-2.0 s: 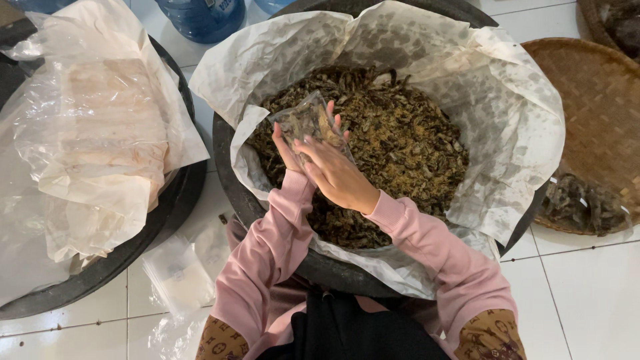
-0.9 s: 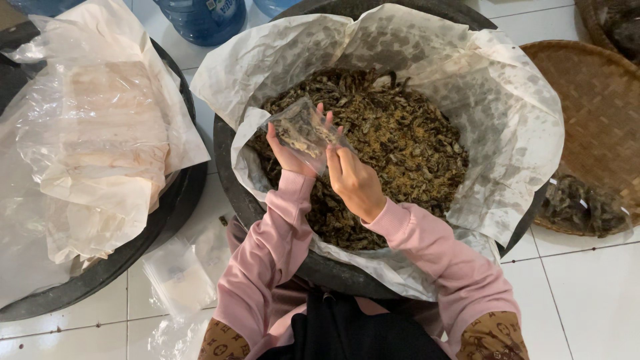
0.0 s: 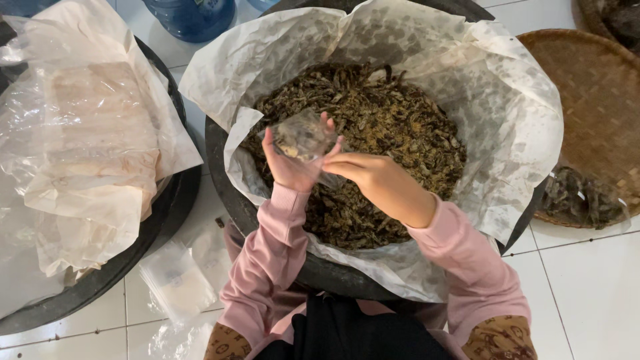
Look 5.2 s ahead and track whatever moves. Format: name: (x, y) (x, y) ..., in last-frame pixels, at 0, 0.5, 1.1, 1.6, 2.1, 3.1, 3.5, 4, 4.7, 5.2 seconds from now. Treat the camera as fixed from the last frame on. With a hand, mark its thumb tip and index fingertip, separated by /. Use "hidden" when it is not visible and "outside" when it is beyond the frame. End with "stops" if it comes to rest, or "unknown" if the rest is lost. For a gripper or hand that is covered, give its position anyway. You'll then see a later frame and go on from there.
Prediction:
clear plastic bag of dried fish: (304, 140) (314, 215) (339, 232) (334, 229) (333, 230) (339, 211) (335, 208) (337, 212) (310, 223) (306, 228)
small bunch of dried fish: hidden hidden hidden hidden (272, 158) (395, 248) (354, 222) hidden hidden hidden
left hand: (267, 129)/(312, 110) (275, 201)/(321, 177) (310, 217)/(346, 206) (304, 218)/(339, 203) (304, 219)/(337, 203) (298, 203)/(332, 176) (306, 206)/(337, 174) (308, 212)/(342, 182) (278, 222)/(310, 194) (271, 229)/(307, 196)
right hand: (352, 179)/(333, 168) (329, 167)/(324, 163) (300, 177)/(296, 171) (285, 161)/(279, 151) (273, 167)/(275, 154) (418, 276)/(417, 248) (377, 235)/(367, 211) (365, 261)/(350, 233) (403, 230)/(384, 221) (368, 196)/(362, 192)

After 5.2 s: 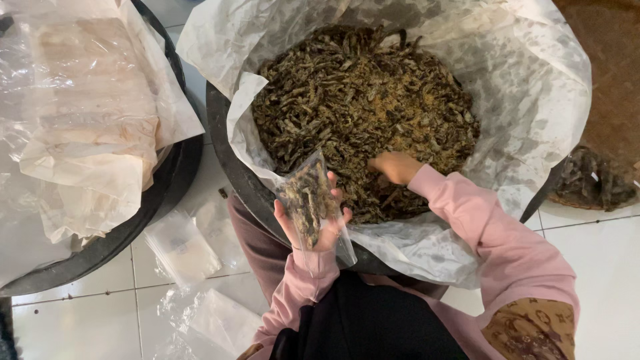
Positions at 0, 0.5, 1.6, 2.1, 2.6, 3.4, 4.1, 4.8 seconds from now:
clear plastic bag of dried fish: (311, 203) (304, 200) (327, 196) (321, 195) stops
dried fish piece: hidden hidden (382, 238) (348, 229) (335, 209) hidden hidden hidden
left hand: (275, 203)/(313, 170) (268, 204)/(301, 171) (286, 191)/(322, 166) (283, 190)/(318, 159) (280, 197)/(309, 156) (283, 193)/(305, 156) (282, 194)/(315, 156) (285, 195)/(313, 162)
right hand: (374, 171)/(367, 166) (346, 176)/(353, 164) (414, 246)/(415, 239) (368, 237)/(366, 227) (373, 226)/(366, 222) (358, 237)/(348, 222) (343, 236)/(335, 231) (339, 244)/(328, 233)

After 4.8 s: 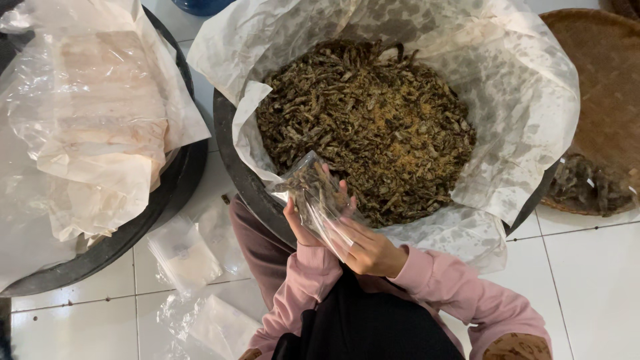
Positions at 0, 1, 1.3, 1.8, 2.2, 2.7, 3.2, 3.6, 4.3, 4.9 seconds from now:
clear plastic bag of dried fish: (318, 197) (344, 208) (338, 208) (337, 204) (336, 199) (336, 201) (332, 198) (326, 197) stops
thin dried fish piece: hidden hidden hidden (364, 137) (396, 212) (357, 212) hidden hidden hidden hidden
left hand: (287, 197)/(315, 166) (318, 190)/(359, 185) (308, 192)/(356, 185) (307, 190)/(352, 184) (303, 189)/(344, 181) (304, 187)/(344, 172) (309, 192)/(342, 167) (303, 194)/(334, 167) (312, 190)/(329, 171) (297, 187)/(318, 167)
right hand: (340, 244)/(329, 233) (368, 128)/(364, 122) (354, 136)/(353, 128) (376, 142)/(380, 135) (428, 233)/(433, 220) (376, 239)/(366, 223) (354, 229)/(348, 221) (353, 234)/(338, 217) (440, 209)/(422, 196) (417, 198)/(421, 168)

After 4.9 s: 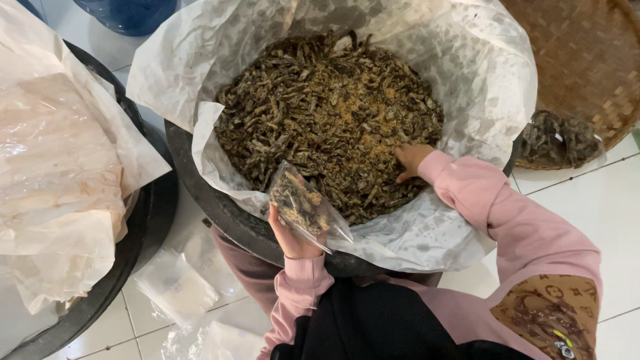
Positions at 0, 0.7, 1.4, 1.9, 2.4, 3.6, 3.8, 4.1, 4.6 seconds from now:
clear plastic bag of dried fish: (304, 205) (314, 196) (313, 193) (315, 192) (311, 193) (301, 197) (306, 197) (309, 197) (311, 195)
curved dried fish piece: hidden (391, 155) (362, 207) (359, 187) (348, 185) hidden hidden hidden hidden
left hand: (272, 203)/(290, 177) (284, 200)/(304, 182) (286, 198)/(303, 182) (293, 196)/(309, 183) (295, 196)/(306, 189) (284, 202)/(301, 184) (287, 200)/(307, 182) (293, 200)/(313, 181) (294, 200)/(319, 181)
right hand: (398, 183)/(396, 152) (392, 168)/(396, 153) (376, 215)/(363, 195) (360, 190)/(361, 176) (344, 183)/(359, 179) (340, 208)/(333, 198) (365, 206)/(350, 202) (356, 204)/(352, 194) (348, 195)/(349, 182)

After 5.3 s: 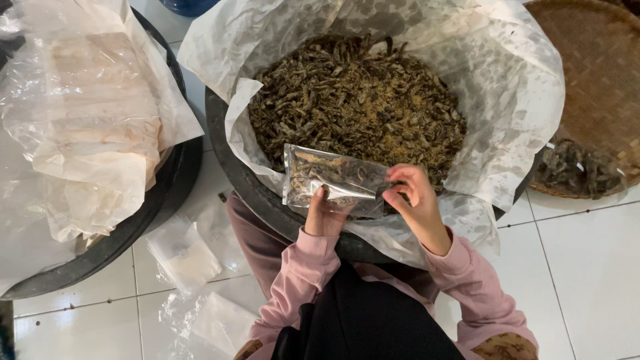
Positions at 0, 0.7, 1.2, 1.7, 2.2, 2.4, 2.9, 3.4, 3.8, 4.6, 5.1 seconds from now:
clear plastic bag of dried fish: (332, 181) (352, 183) (623, 157) (585, 166) (586, 171) stops
empty clear plastic bag with white label: hidden hidden hidden hidden hidden hidden hidden hidden hidden (195, 256) (343, 160)
left hand: (319, 188)/(333, 175) (334, 212)/(352, 191) (351, 213)/(367, 186) (316, 210)/(337, 190) (311, 195)/(322, 186) (311, 186)/(320, 179) (200, 233)/(202, 227) (207, 246)/(163, 261) (195, 252)/(184, 251) (173, 243)/(179, 238) (306, 188)/(311, 184)
right hand: (386, 193)/(392, 178) (394, 199)/(397, 196) outside (602, 172)/(595, 173) (559, 176)/(557, 179) (553, 185)/(556, 187) (594, 181)/(593, 183) (376, 203)/(375, 197) (367, 204)/(367, 197) (362, 214)/(363, 208) (446, 212)/(446, 196)

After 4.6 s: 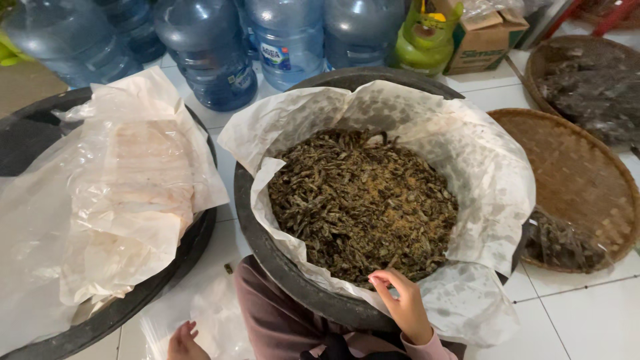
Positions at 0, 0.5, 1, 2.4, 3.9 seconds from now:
empty clear plastic bag with white label: (195, 330) (359, 223) (396, 274) (394, 256) (361, 247)
left hand: (175, 314)/(181, 309) (326, 248)/(331, 244) (372, 269)/(372, 259) (371, 258)/(369, 251) (337, 251)/(331, 214)
right hand: (373, 281)/(373, 275) (455, 272)/(453, 257) (424, 278)/(424, 270) (436, 297)/(436, 285) (381, 304)/(366, 278)

